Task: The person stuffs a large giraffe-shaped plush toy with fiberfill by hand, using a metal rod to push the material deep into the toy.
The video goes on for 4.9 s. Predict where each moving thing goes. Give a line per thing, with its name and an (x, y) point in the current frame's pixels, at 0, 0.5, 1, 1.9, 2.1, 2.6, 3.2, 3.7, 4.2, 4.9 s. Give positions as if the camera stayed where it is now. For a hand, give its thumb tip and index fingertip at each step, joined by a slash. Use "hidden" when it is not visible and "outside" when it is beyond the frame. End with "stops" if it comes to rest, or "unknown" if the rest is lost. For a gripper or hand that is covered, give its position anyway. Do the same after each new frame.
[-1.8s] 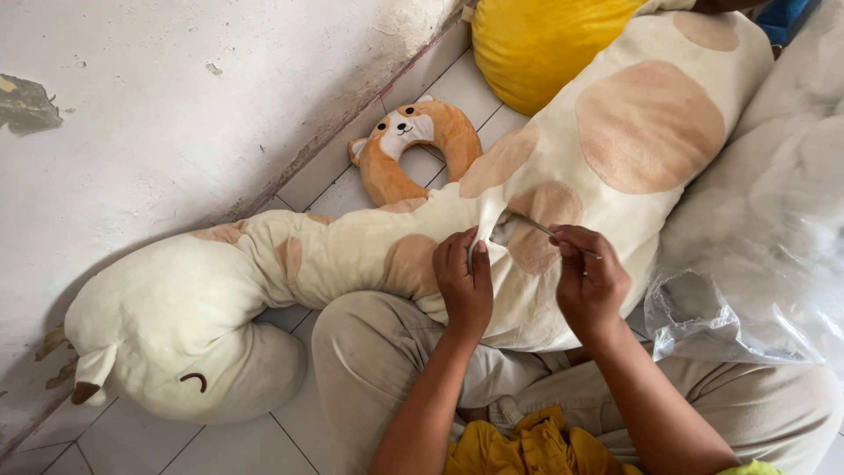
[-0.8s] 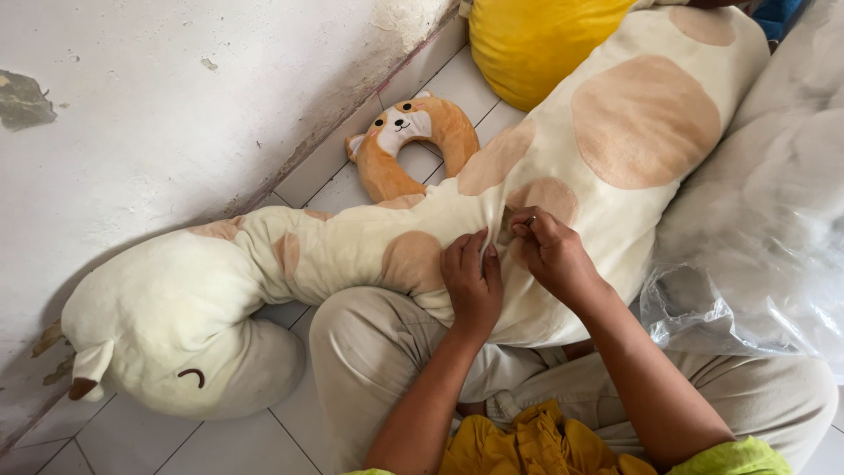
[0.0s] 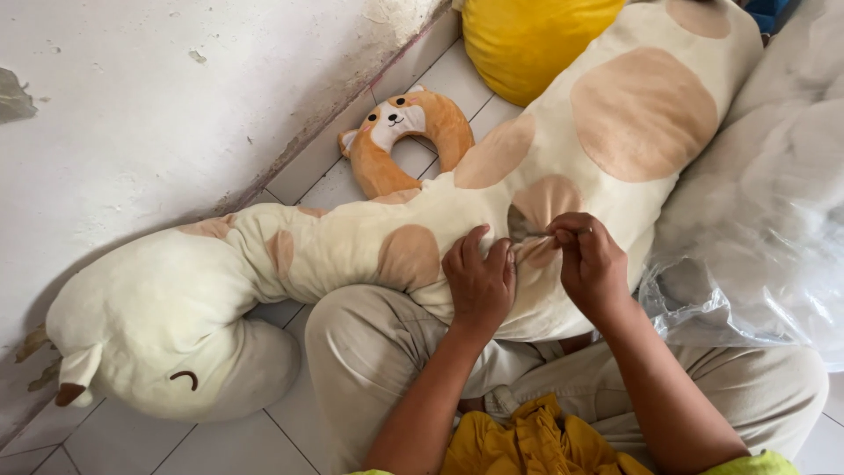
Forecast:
thin metal rod: (538, 236) (539, 234) (537, 223) (542, 245) (533, 248) (542, 249) (541, 225) (529, 240) (535, 240) (776, 323)
left hand: (513, 252)/(512, 242) (505, 245)/(504, 242) (501, 249)/(504, 242) (489, 247)/(495, 250) (489, 247)/(495, 250) (487, 247)/(493, 251) (489, 247)/(496, 250) (493, 247)/(499, 250) (499, 247)/(504, 250) (649, 279)/(652, 277)
right hand: (561, 226)/(556, 241) (543, 230)/(532, 228) (557, 229)/(550, 239) (550, 238)/(536, 243) (553, 238)/(540, 243) (546, 248)/(533, 248) (570, 239)/(556, 238) (552, 240)/(539, 242) (557, 233)/(544, 237) (702, 272)/(686, 287)

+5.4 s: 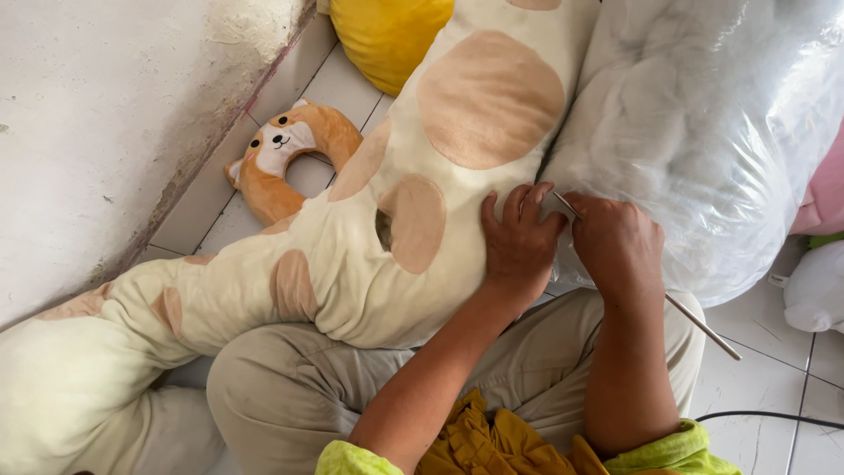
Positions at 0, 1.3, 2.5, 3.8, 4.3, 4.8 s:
thin metal rod: (644, 274) (639, 265) (609, 266) (497, 315) (447, 329) (494, 329)
small tuft of white fiberfill: hidden hidden (533, 226) (415, 286) (407, 294) (405, 294)
left hand: (554, 220)/(556, 221) (551, 226)/(547, 219) (535, 234)/(534, 226) (414, 291)/(417, 277) (401, 310)/(408, 295) (397, 300)/(407, 294)
right hand: (588, 221)/(570, 207) (576, 219)/(574, 225) (549, 222)/(543, 219) (438, 281)/(435, 277) (427, 292)/(408, 294) (436, 304)/(422, 260)

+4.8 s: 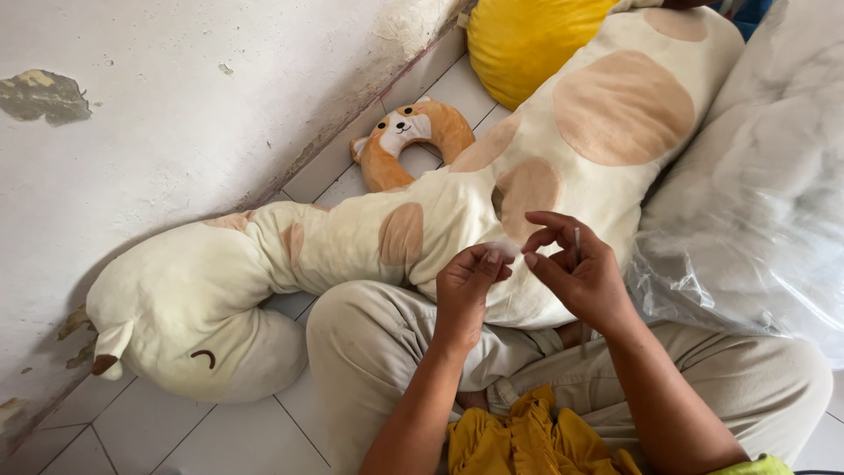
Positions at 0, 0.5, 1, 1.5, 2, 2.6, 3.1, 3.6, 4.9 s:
thin metal rod: (580, 290) (572, 270) (557, 274) (549, 267) (552, 269) (550, 270) (550, 267) (550, 266) (537, 263)
small tuft of white fiberfill: (504, 248) (520, 230) (506, 228) stops
left hand: (496, 252)/(503, 251) (516, 238)/(523, 230) (504, 227)/(516, 225) (496, 230)/(509, 222) (499, 233)/(503, 223) (503, 234)/(507, 223) (498, 232)/(495, 226) (489, 230)/(502, 228) (499, 231)/(505, 230)
right hand: (531, 260)/(527, 220) (521, 231)/(525, 228) (516, 234)/(506, 221) (503, 228)/(503, 219) (513, 228)/(507, 222) (510, 231)/(512, 230) (513, 234)/(499, 227) (509, 237)/(506, 230) (508, 236)/(511, 227)

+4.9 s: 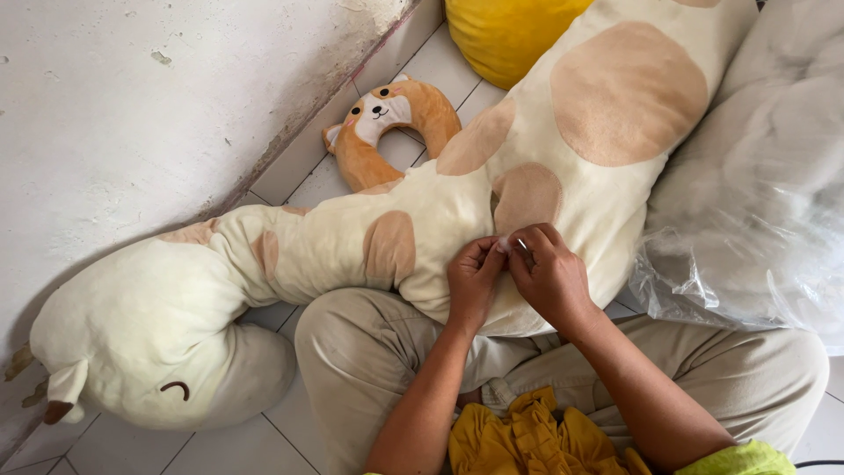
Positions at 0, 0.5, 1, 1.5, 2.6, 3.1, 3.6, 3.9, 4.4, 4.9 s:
thin metal rod: (547, 280) (553, 278) (530, 276) (530, 269) (495, 214) (617, 274) (567, 224) (531, 241) (552, 224) (519, 232)
left hand: (503, 244)/(509, 242) (495, 242)/(509, 243) (496, 244)/(505, 235) (499, 247)/(496, 227) (529, 270)/(530, 273) (485, 243)/(476, 226) (449, 236)/(447, 229) (466, 242)/(468, 237) (463, 241)/(463, 239) (464, 240)/(468, 248)
right hand: (513, 250)/(515, 240) (511, 245)/(516, 238) (509, 258)/(499, 244) (512, 254)/(508, 246) (497, 222)/(485, 206) (667, 202)/(616, 194) (609, 210)/(582, 220) (503, 237)/(502, 245) (563, 215)/(552, 230) (501, 223)/(505, 227)

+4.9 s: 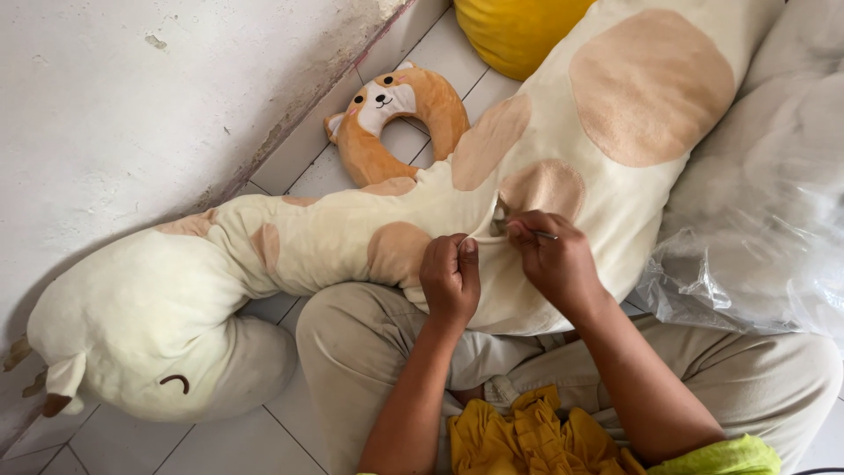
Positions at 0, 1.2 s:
left hand: (471, 239)/(475, 247) (477, 227)/(481, 220)
right hand: (510, 222)/(514, 226) (521, 252)/(535, 247)

